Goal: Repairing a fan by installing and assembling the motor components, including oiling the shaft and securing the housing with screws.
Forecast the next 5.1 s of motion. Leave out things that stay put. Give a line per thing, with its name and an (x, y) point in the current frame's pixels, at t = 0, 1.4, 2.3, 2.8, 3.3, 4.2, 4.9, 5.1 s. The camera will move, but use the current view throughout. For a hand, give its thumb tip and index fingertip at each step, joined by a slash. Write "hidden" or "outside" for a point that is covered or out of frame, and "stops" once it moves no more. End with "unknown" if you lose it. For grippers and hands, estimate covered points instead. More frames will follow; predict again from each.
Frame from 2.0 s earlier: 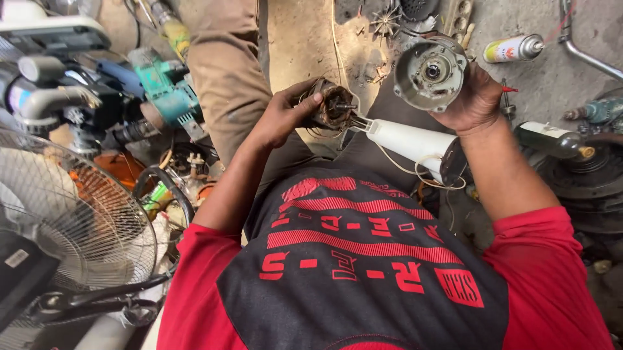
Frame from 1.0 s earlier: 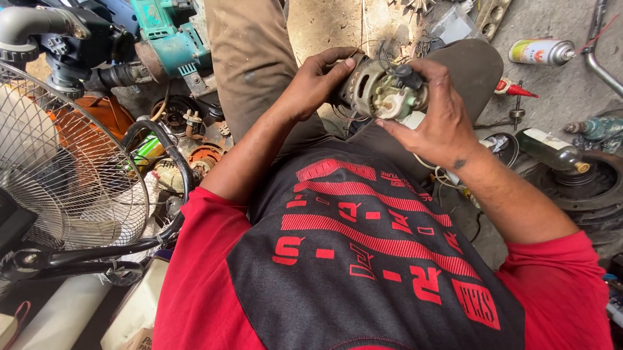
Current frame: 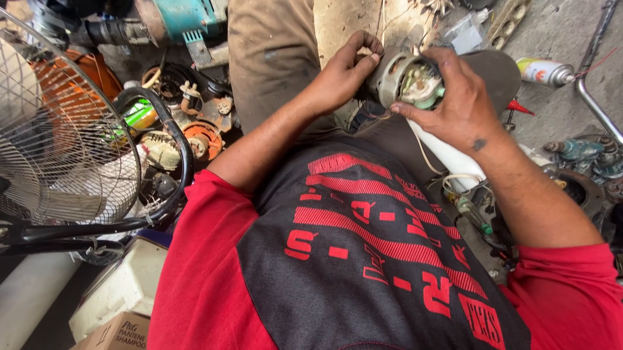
fan motor stator with white plastic neck: (370, 78) (374, 76) (375, 73) (391, 73) (400, 76) (404, 81) (407, 81) (411, 85)
metal motor end cover with gearbox: (409, 82) (408, 78) (413, 84) (461, 90) (504, 110) (527, 121) stops
rotor with steel shaft: hidden hidden hidden hidden (418, 78) (415, 84) (561, 46) (495, 4)
left hand: (379, 59)/(378, 54) (364, 98)/(382, 44) (406, 93)/(393, 48) (386, 64)/(389, 46) (389, 71)/(387, 43) (394, 82)/(396, 47) (411, 73)/(407, 43) (438, 73)/(435, 13)
right hand: (396, 108)/(423, 55) (405, 107)/(421, 50) (396, 117)/(433, 45) (427, 123)/(469, 64) (476, 136)/(518, 75) (443, 94)/(446, 97) (613, 86)/(596, 87) (533, 45)/(514, 46)

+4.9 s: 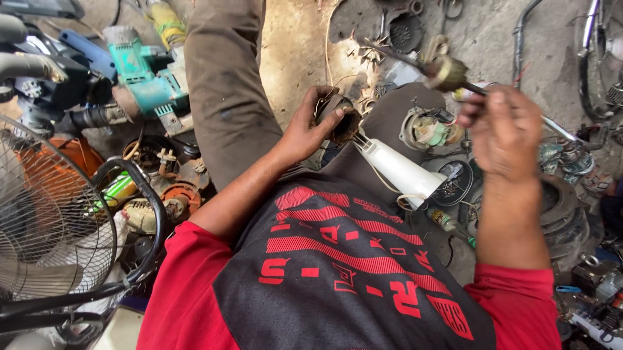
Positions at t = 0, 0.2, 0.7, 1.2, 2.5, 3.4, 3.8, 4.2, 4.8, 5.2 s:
rotor with steel shaft: (446, 74) (390, 53) (323, 84) (328, 84) (333, 83) (329, 86) (389, 104) (361, 115) (358, 119) (358, 121)
left hand: (340, 112)/(334, 90) (356, 108)/(345, 66) (339, 82)/(330, 61) (341, 90)/(330, 64) (340, 86)/(336, 74) (334, 91)/(337, 75) (346, 113)/(345, 93) (347, 128)/(341, 109) (346, 130)/(337, 116) (346, 134)/(338, 117)
right hand: (492, 96)/(482, 99) (428, 76)/(415, 80) (354, 88)/(347, 81) (321, 87)/(312, 73) (329, 47)/(321, 38) (335, 97)/(334, 69) (386, 113)/(394, 86) (360, 128)/(364, 99) (358, 135)/(357, 104) (359, 137)/(358, 105)

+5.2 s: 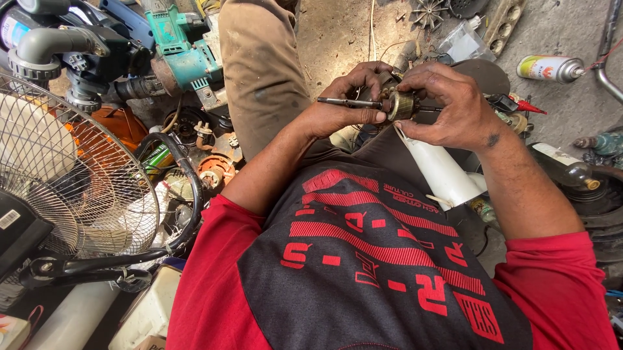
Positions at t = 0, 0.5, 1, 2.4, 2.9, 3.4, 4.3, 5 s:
fan motor stator with white plastic neck: (384, 109) (376, 101) (378, 96) (383, 97) (386, 95) (379, 94) (384, 92) (377, 90)
rotor with steel shaft: (399, 105) (470, 134) (417, 113) (389, 103) (395, 101) (392, 99) (394, 96) (403, 94)
left hand: (384, 118)/(376, 100) (355, 95)/(369, 59) (360, 91)/(365, 59) (366, 89)/(376, 66) (370, 89)/(379, 66) (363, 87)/(371, 64) (369, 88)/(376, 62) (366, 86)/(360, 61)
right hand: (399, 123)/(401, 86) (460, 141)/(478, 113) (418, 133)/(421, 106) (411, 124)/(427, 101) (399, 113)/(409, 109) (404, 109)/(413, 101) (407, 113)/(412, 97) (413, 110)/(410, 102)

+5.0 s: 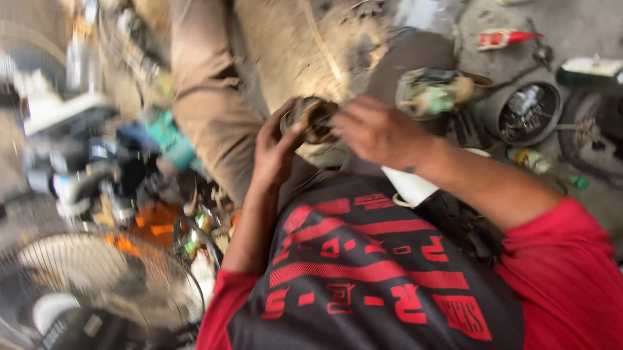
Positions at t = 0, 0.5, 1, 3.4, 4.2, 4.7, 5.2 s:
fan motor stator with white plastic neck: (315, 120) (282, 116) (292, 125) (288, 124) (314, 117) (323, 114) (320, 115)
metal motor end cover with gearbox: (430, 94) (430, 94) (430, 94) (430, 94) (403, 78) (416, 73) (404, 73)
rotor with steel shaft: (324, 122) (306, 129) (292, 135) hidden (317, 120) (332, 113) (330, 109)
left hand: (299, 124)/(292, 101) (265, 117)/(266, 99) (273, 129)/(270, 105) (267, 127)/(263, 113) (291, 122)/(284, 100) (304, 115)/(300, 94) (308, 112)/(301, 94)
right hand: (340, 131)/(335, 125) (348, 124)/(356, 133) (451, 16)/(456, 14) unknown

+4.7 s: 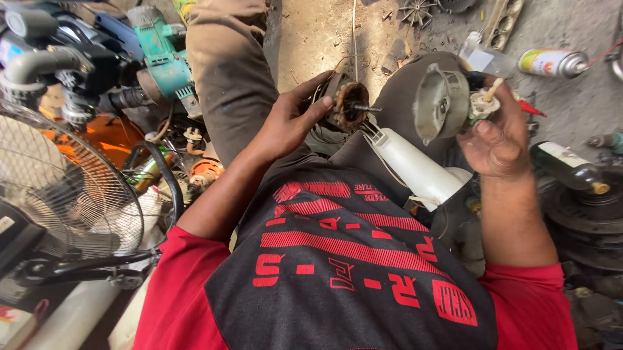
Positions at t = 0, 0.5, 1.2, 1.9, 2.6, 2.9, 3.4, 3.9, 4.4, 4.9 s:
fan motor stator with white plastic neck: (348, 104) (343, 104) (345, 99) (333, 104) (339, 102) (343, 98) (339, 99) (348, 144) stops
metal motor end cover with gearbox: (451, 103) (449, 94) (421, 85) (382, 100) (395, 91) (399, 84) (402, 87) (346, 160) (337, 166) (334, 167)
rotor with steel shaft: (357, 107) (356, 103) (361, 98) hidden hidden hidden hidden (363, 88) (368, 94) (363, 96)
left hand: (331, 98)/(330, 73) (335, 96)/(331, 72) (334, 91)/(332, 68) (331, 90)/(338, 72) (333, 90)/(341, 69) (336, 90)/(341, 68) (340, 93)/(341, 67) (319, 161)/(350, 129) (332, 155)/(357, 112) (330, 156)/(352, 114)
right hand: (478, 124)/(475, 78) (475, 100)/(445, 73) (416, 110)/(429, 61) (360, 137)/(381, 77) (367, 128)/(379, 74) (369, 121)/(379, 65) (365, 131)/(376, 77) (388, 75)/(375, 56) (371, 73)/(393, 82) (368, 76)/(371, 84)

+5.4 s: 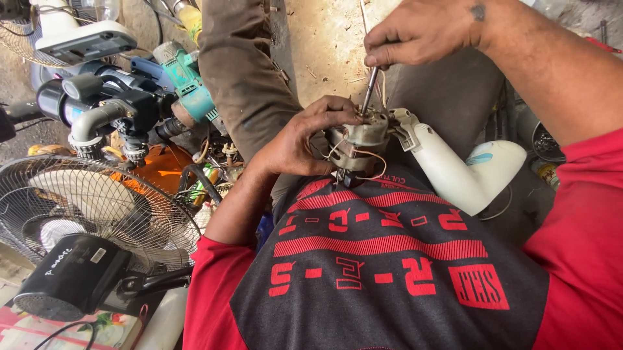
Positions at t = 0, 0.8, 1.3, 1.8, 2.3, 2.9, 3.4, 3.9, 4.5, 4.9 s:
fan motor stator with white plastic neck: (361, 139) (362, 132) (362, 132) (361, 134) (360, 131) (356, 113) (373, 138) (412, 163) (388, 151) outside
metal motor end cover with gearbox: (354, 162) (356, 155) (355, 155) (354, 157) (354, 155) (352, 150) (369, 170) (408, 190) (404, 177) (312, 324)
crumpled white wrapper: hidden hidden hidden hidden hidden hidden hidden hidden (553, 108) (526, 156)
left hand: (342, 162)/(358, 119) (338, 160)/(353, 120) (339, 160)/(354, 122) (337, 160)/(352, 122) (333, 160)/(349, 119) (342, 156)/(327, 85) (381, 174)/(347, 97) (415, 196)/(393, 134) (426, 201)/(407, 142) (278, 349)/(176, 316)
right hand: (368, 59)/(380, 63) (356, 63)/(388, 64) (356, 65)/(382, 69) (358, 65)/(386, 68) (351, 64)/(382, 63) (507, 1)/(460, 0) unknown

